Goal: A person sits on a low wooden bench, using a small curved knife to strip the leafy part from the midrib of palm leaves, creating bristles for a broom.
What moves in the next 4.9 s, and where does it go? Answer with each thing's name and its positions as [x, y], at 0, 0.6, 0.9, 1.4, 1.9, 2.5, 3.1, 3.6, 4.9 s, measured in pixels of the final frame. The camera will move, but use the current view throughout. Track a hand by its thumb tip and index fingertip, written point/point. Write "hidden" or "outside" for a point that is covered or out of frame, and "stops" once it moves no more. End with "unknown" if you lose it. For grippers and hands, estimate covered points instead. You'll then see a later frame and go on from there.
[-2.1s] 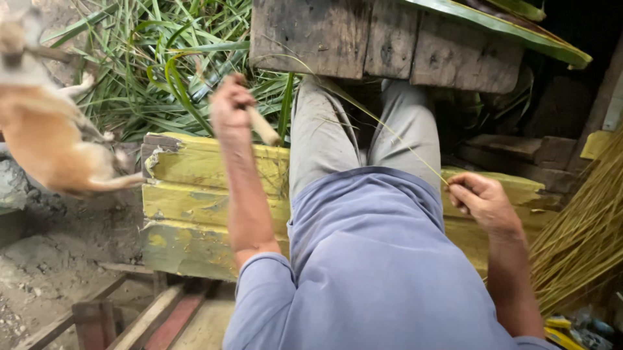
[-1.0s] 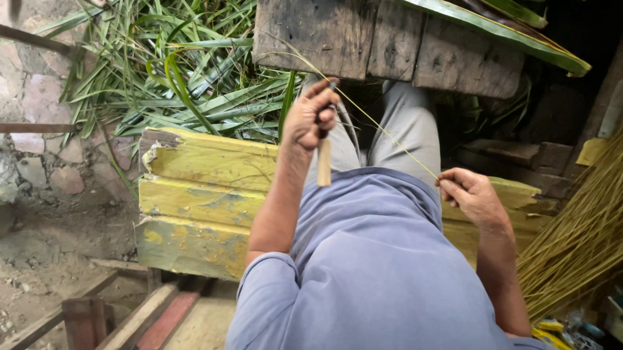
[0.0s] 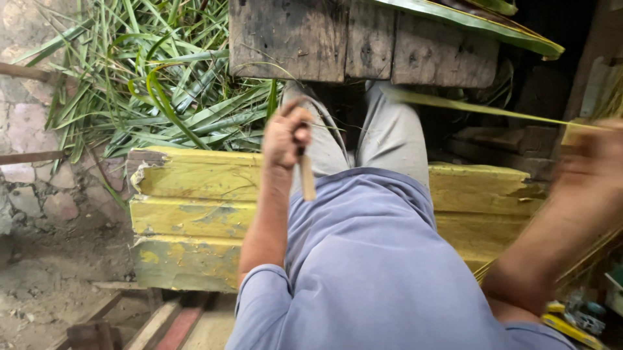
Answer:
small curved knife with wooden handle: [303, 158] [328, 153] [328, 160] [338, 170] [291, 134] [347, 170] [309, 139] [342, 157] [295, 133]
thin yellow palm midrib: [516, 115] [406, 149] [392, 157] [379, 143] [391, 158] [386, 142] [393, 141] [392, 144] [519, 180]
left hand: [308, 110]/[304, 95] [336, 109]/[339, 103] [343, 117]/[345, 112] [357, 131]/[363, 119] [292, 92]/[288, 79] [366, 129]/[370, 115] [317, 91]/[314, 76] [359, 116]/[358, 100] [296, 90]/[293, 80]
right hand: [553, 119]/[584, 126] [406, 167]/[400, 160] [396, 149]/[390, 143] [388, 152]/[385, 149] [408, 171]/[405, 167] [398, 156]/[395, 153] [409, 163]/[407, 160] [407, 166]/[407, 160] [495, 185]/[495, 178]

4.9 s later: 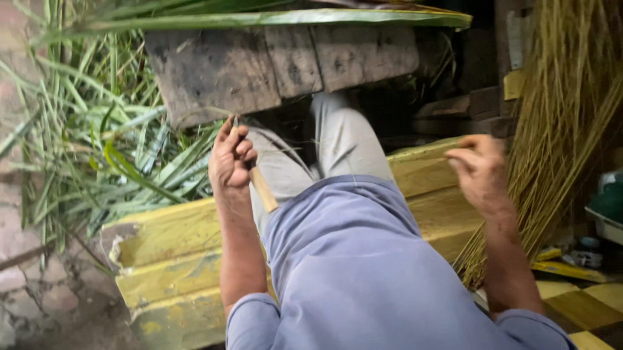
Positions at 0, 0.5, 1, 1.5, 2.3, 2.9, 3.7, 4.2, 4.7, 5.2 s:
small curved knife with wooden handle: [251, 168] [272, 154] [265, 161] [275, 182] [267, 189] [274, 187] [280, 183] [267, 170] [295, 188] [295, 189]
thin yellow palm midrib: [469, 151] [559, 208] hidden hidden hidden hidden hidden hidden hidden hidden
long green palm leaf with yellow midrib: [282, 17] [282, 17] [282, 17] [291, 20] [305, 25] [282, 75] [229, 133] [249, 101] [259, 95] [250, 101]
left hand: [238, 128]/[232, 120] [276, 114]/[266, 103] [265, 122]/[252, 125] [266, 147]/[267, 145] [256, 159]/[255, 155] [262, 153]/[262, 150] [267, 147]/[265, 145] [246, 138]/[240, 132] [292, 150]/[291, 142] [292, 151]/[292, 143]
right hand: [450, 161]/[447, 155] [562, 200]/[562, 190] [543, 215]/[546, 209] [405, 166]/[404, 160] [354, 17]/[350, 18] [332, 80]/[331, 77] [333, 157]/[331, 158] [336, 146]/[337, 154] [308, 143]/[304, 148] [306, 147]/[298, 148]

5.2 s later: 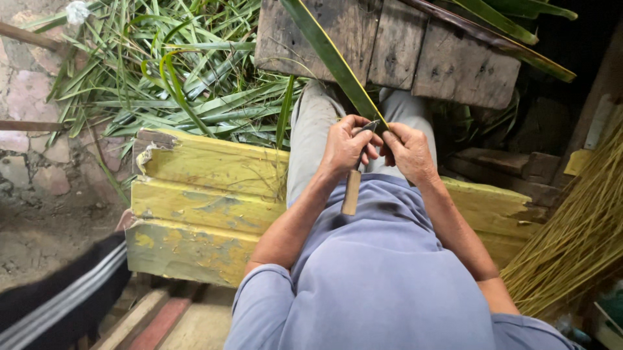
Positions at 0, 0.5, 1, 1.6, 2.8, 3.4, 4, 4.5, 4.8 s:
small curved knife with wooden handle: [355, 168] [362, 164] [341, 153] [314, 142] [282, 135] [343, 154] [270, 112] [356, 154] [359, 146]
long green palm leaf with yellow midrib: [341, 70] [335, 75] [309, 89] [324, 116] [374, 140] [376, 117] [368, 90] [337, 69] [341, 66]
green palm leaf strips: hidden hidden hidden hidden hidden hidden [323, 120] [325, 109] [330, 104]
left hand: [371, 133]/[372, 125] [376, 130]/[374, 124] [356, 119]/[351, 114] [316, 109]/[310, 106] [277, 108]/[267, 111] [350, 125]/[343, 97] [256, 74]/[255, 68] [355, 110]/[359, 121] [367, 110]/[358, 119]
right hand: [385, 134]/[376, 132] [390, 133]/[382, 133] [393, 154]/[382, 144] [452, 182]/[447, 179] [418, 151]/[412, 146] [388, 128]/[383, 120] [427, 146]/[422, 145] [385, 128]/[386, 117] [380, 124]/[380, 115]

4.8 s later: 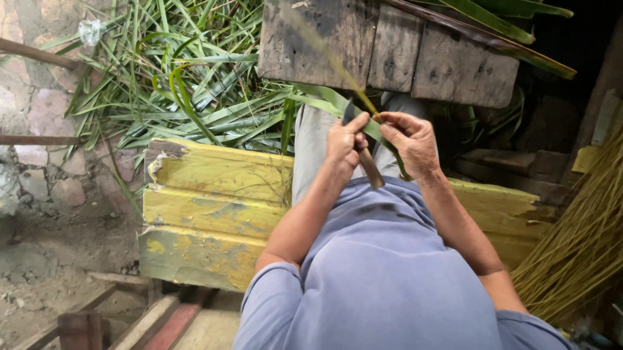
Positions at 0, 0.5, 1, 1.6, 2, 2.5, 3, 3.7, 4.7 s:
small curved knife with wooden handle: [361, 148] [337, 139] [224, 134] [345, 164] [351, 170] [358, 179] [359, 180] [315, 141] [360, 174]
long green palm leaf with yellow midrib: [341, 70] [511, 89] [566, 166] [360, 88] [361, 76] [361, 80] [355, 88] [349, 118] [359, 90]
green palm leaf strips: [331, 107] [310, 114] [222, 88] hidden hidden hidden hidden hidden hidden
left hand: [368, 112]/[359, 121] [338, 108]/[331, 111] [207, 88]/[213, 99] [359, 131]/[361, 120] [370, 136]/[375, 127] [382, 147]/[389, 135] [383, 147]/[386, 136] [322, 102]/[319, 92] [383, 143]/[386, 132]
right hand: [380, 125]/[380, 116] [464, 96]/[462, 105] [582, 122]/[573, 122] [410, 158]/[405, 154] [398, 144]/[392, 144] [397, 146]/[395, 145] [396, 151]/[392, 148] [419, 179]/[415, 179] [394, 143]/[392, 142]

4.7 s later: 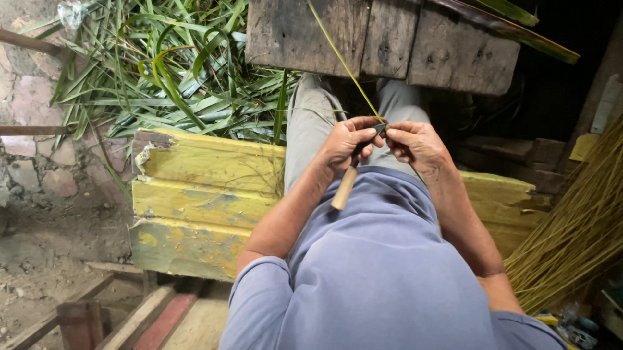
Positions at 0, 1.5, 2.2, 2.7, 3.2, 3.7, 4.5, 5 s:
small curved knife with wooden handle: [353, 164] [288, 110] [361, 169] [339, 140] [323, 126] [307, 118] [351, 162] [320, 129]
long green palm leaf with yellow midrib: [352, 76] [351, 109] [356, 80] [344, 84] [352, 96] [379, 133] [353, 93] [368, 124]
left hand: [377, 132]/[380, 120] [291, 70]/[290, 63] [382, 133]/[385, 121] [353, 103]/[354, 93] [336, 87]/[335, 79] [311, 81]/[307, 71] [368, 124]/[371, 112] [326, 88]/[326, 77]
right hand: [388, 132]/[387, 131] [429, 175]/[424, 175] [399, 139]/[397, 137] [411, 158]/[408, 152] [434, 182]/[432, 178] [452, 199]/[446, 190] [397, 145]/[395, 142] [415, 169]/[412, 167]

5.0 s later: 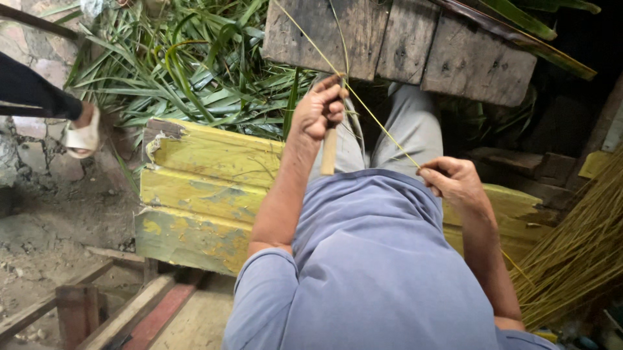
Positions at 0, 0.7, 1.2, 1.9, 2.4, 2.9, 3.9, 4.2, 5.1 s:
small curved knife with wooden handle: [331, 126] [260, 83] [363, 168] [338, 133] [290, 110] [355, 161] [323, 126] [291, 109] [363, 154]
long green palm leaf with yellow midrib: [380, 124] [429, 160] [388, 108] [395, 138] [428, 170] [401, 111] [399, 145] [412, 155] [402, 131]
left hand: [340, 86]/[341, 76] [247, 54]/[247, 47] [387, 130]/[390, 116] [346, 95]/[346, 84] [286, 71]/[284, 63] [374, 119]/[373, 103] [328, 87]/[323, 77] [283, 68]/[279, 57] [380, 115]/[380, 104]
right hand: [424, 172]/[421, 170] [473, 200]/[470, 198] [421, 149]/[417, 149] [428, 173]/[425, 170] [458, 195]/[453, 192] [429, 151]/[426, 147] [428, 171]/[425, 169] [457, 186]/[452, 183] [425, 156]/[423, 150]

